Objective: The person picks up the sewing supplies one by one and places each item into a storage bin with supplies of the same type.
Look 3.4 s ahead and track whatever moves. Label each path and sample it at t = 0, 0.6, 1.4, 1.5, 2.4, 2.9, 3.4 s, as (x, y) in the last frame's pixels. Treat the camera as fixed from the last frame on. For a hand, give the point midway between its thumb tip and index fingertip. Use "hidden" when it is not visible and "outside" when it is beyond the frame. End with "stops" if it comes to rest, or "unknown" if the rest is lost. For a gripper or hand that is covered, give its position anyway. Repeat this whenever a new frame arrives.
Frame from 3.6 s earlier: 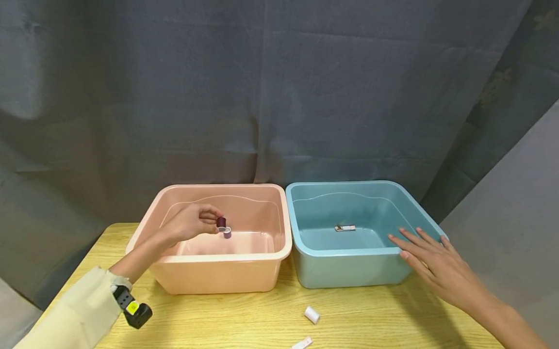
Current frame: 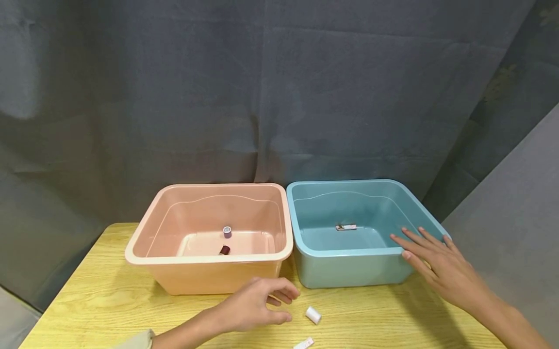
white thread spool: (314, 315) (314, 315) (314, 315) (314, 315) (311, 315) (310, 311) (300, 288)
left hand: (304, 304) (310, 312) (318, 310) (319, 310) (317, 310) (316, 306) (303, 286)

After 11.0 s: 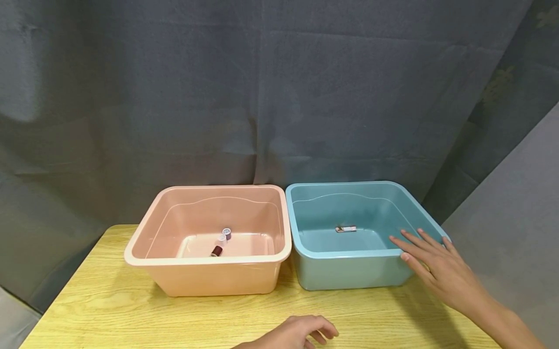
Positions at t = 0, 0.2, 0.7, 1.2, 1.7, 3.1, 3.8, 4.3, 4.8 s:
yellow thread spool: hidden hidden hidden hidden hidden hidden (342, 344) (329, 333) hidden
left hand: (339, 347) outside outside outside outside outside outside (335, 331) unknown

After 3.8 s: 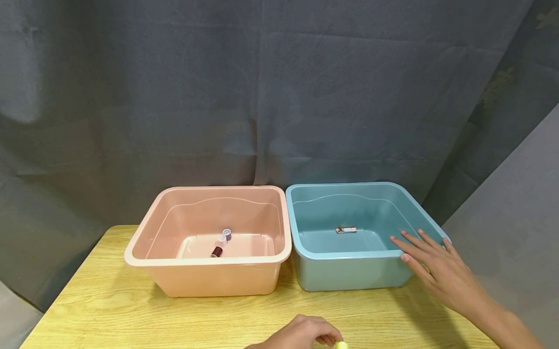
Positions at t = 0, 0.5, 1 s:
yellow thread spool: (341, 345) (328, 334) hidden
left hand: outside (334, 332) unknown

